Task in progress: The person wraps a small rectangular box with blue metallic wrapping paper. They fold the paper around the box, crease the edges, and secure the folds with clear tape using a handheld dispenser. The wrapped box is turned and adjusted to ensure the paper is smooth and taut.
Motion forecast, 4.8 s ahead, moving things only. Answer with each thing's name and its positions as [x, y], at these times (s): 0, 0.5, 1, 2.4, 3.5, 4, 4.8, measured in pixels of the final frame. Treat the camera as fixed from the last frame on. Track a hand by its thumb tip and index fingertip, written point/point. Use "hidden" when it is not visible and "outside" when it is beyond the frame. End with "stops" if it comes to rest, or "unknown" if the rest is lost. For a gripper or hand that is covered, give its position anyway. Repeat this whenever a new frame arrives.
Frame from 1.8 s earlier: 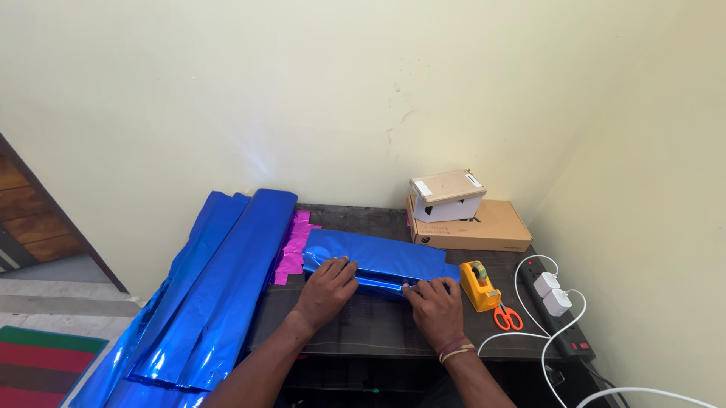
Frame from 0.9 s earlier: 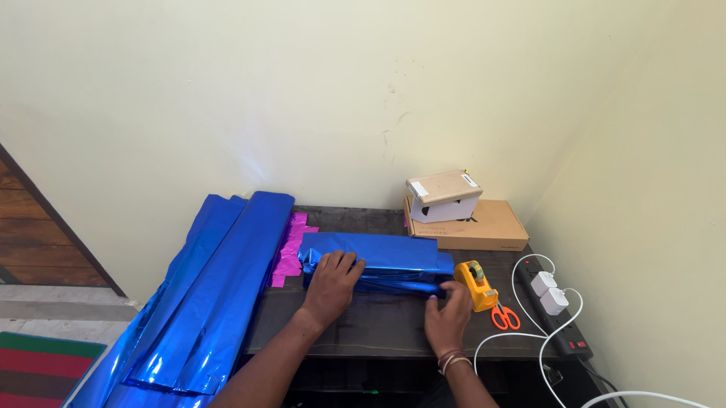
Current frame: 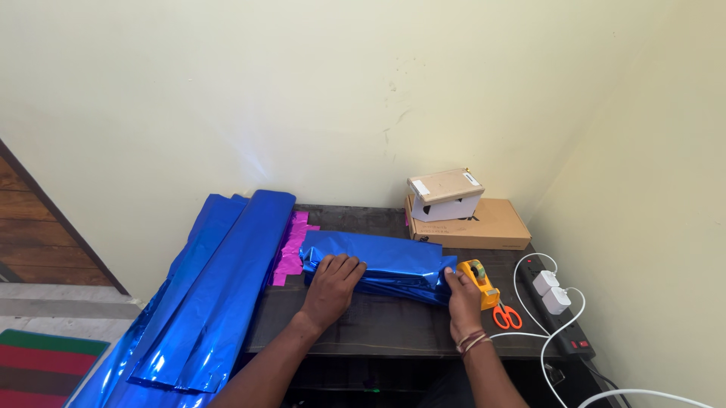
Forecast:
box wrapped in blue metallic paper: [377, 265] [375, 269] [375, 267] [371, 264] [373, 260] [360, 247] [361, 247]
yellow tape dispenser: [480, 283] [480, 283] [480, 283] [480, 283] [480, 283] [470, 279] [428, 281]
right hand: [448, 270]/[441, 272] [446, 264]/[439, 265] [443, 266]/[435, 266] [416, 285]/[433, 267] [415, 281]/[412, 251] [462, 291]/[492, 262] [431, 297]/[459, 254]

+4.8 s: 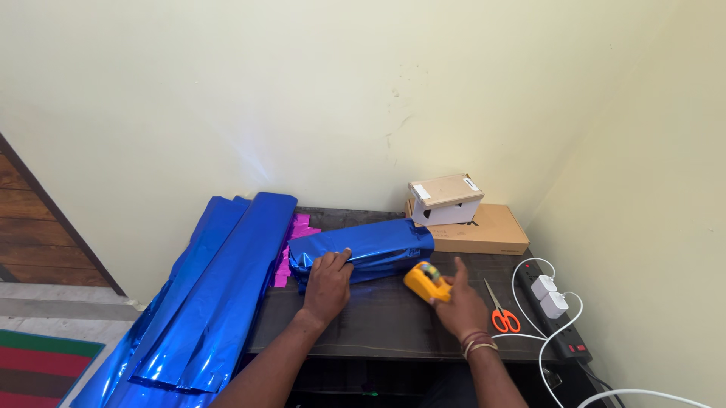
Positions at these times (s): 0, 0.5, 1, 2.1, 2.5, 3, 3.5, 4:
yellow tape dispenser: [429, 283] [381, 297] stops
strip of clear tape: hidden hidden hidden hidden [409, 291] [410, 304] [409, 275] hidden
left hand: [348, 274]/[351, 268] [366, 285]/[353, 268] [370, 308]/[363, 277] stops
right hand: [432, 300]/[459, 257] [389, 313]/[401, 261] [387, 298]/[389, 289] [393, 288]/[399, 298] [414, 284]/[417, 290] [414, 303]/[414, 309] [404, 282]/[413, 275] [377, 320]/[381, 276]

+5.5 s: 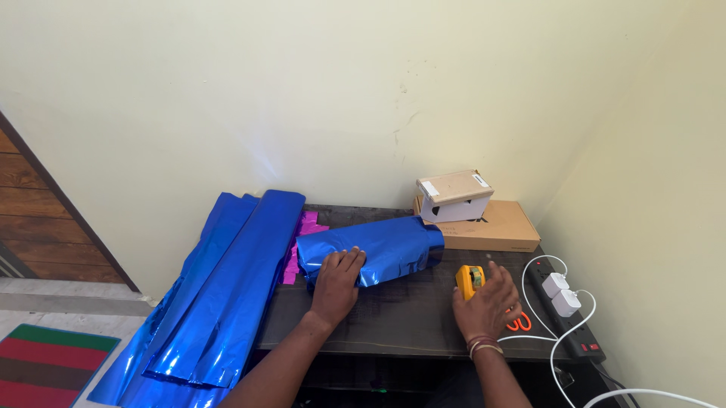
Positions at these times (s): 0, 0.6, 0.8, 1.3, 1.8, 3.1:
box wrapped in blue metallic paper: [370, 249] [374, 259] [377, 271] [374, 281] [380, 278] [372, 265]
left hand: [349, 282]/[363, 252] [341, 274]/[357, 261] [335, 276]/[351, 263] [333, 272]/[340, 265] [341, 274]/[348, 268] [339, 279]/[352, 265]
right hand: [457, 291]/[494, 264] [435, 291]/[452, 270] [450, 288]/[461, 272] [431, 292]/[452, 272] [442, 289]/[461, 274] [434, 270]/[459, 258]

